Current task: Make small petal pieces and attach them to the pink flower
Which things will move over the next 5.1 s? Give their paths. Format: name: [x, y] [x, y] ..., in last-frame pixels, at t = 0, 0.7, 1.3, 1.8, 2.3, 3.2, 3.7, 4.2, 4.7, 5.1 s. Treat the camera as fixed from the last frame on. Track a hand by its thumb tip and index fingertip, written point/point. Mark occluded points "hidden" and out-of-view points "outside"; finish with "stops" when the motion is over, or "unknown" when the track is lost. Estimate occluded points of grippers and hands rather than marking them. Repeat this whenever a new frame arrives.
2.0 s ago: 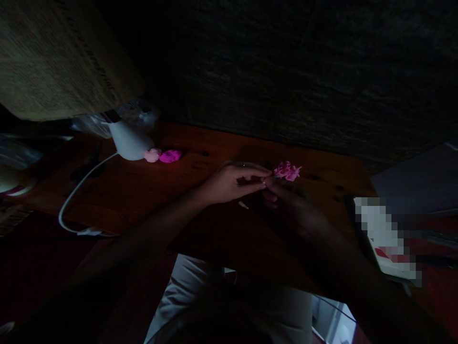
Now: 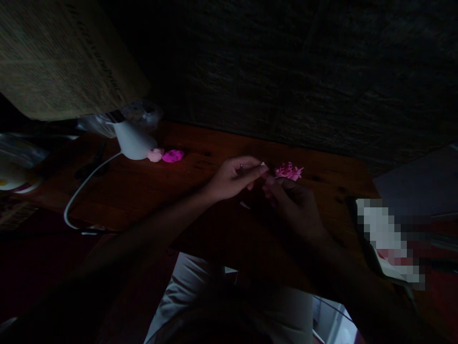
flat pale pink clay petal: [263, 165] [268, 173] [268, 173] [268, 178] [271, 176] [269, 177] [272, 175] [275, 174] stops
left hand: [272, 169]/[267, 174] [272, 176]/[268, 183] [273, 175]/[268, 185] [273, 181]/[263, 189] [275, 183]/[272, 189] [272, 182]/[268, 189] [270, 182]/[268, 187] [268, 177]/[267, 178] [272, 182]/[271, 180] [272, 182]/[271, 181]
right hand: [266, 179]/[264, 194] [269, 178]/[267, 180] [271, 175]/[267, 176] [267, 178]/[266, 176] [272, 175]/[271, 176] [271, 177]/[266, 179] [266, 179]/[265, 176] [278, 172]/[273, 181] [277, 172]/[277, 167] [279, 172]/[277, 168]

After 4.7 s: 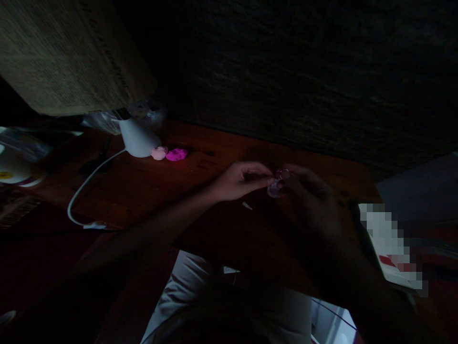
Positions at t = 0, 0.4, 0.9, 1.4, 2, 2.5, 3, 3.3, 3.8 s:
small rolled pale pink clay bud: [248, 205] [248, 205] [248, 205] [248, 205] [248, 205] [245, 205] [253, 204] [264, 186] [259, 180]
left hand: [276, 184]/[274, 181] [276, 183]/[274, 182] [274, 180]/[275, 180] [278, 179]/[276, 183] [264, 161]/[259, 163] [246, 216]/[252, 206] [253, 207]/[254, 207] [260, 196]/[263, 194] [265, 190]/[263, 187]
right hand: [281, 173]/[281, 168] [283, 174]/[281, 170] [282, 176]/[287, 163] [275, 183]/[281, 170] [277, 181]/[281, 183] [272, 183]/[273, 175] [276, 179]/[276, 168] [276, 182]/[273, 169] [275, 180]/[273, 179]

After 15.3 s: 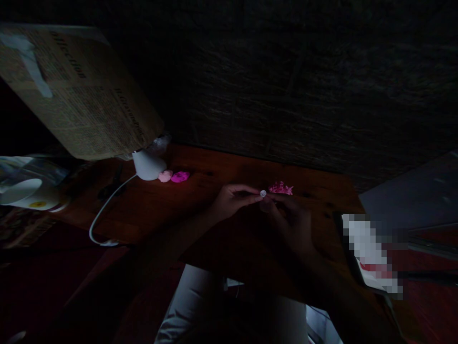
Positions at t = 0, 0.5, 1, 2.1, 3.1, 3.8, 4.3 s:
left hand: [264, 200]/[261, 195] [264, 201]/[261, 196] [262, 197]/[263, 192] [263, 197]/[263, 194] [263, 201]/[261, 197] [263, 196]/[262, 192] [263, 196]/[262, 186]

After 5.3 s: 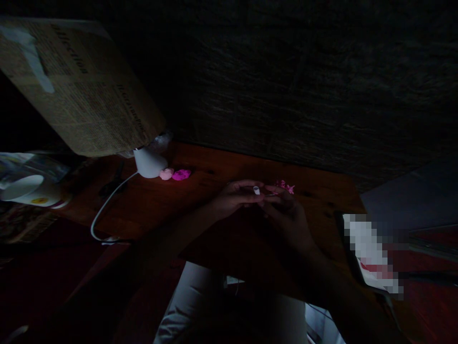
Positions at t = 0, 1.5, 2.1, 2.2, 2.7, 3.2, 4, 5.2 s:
right hand: [261, 202]/[263, 187] [260, 203]/[260, 191] [260, 202]/[260, 191] [261, 202]/[261, 190] [264, 199]/[265, 188] [264, 199]/[268, 190] [262, 201]/[269, 188] [267, 204]/[267, 195]

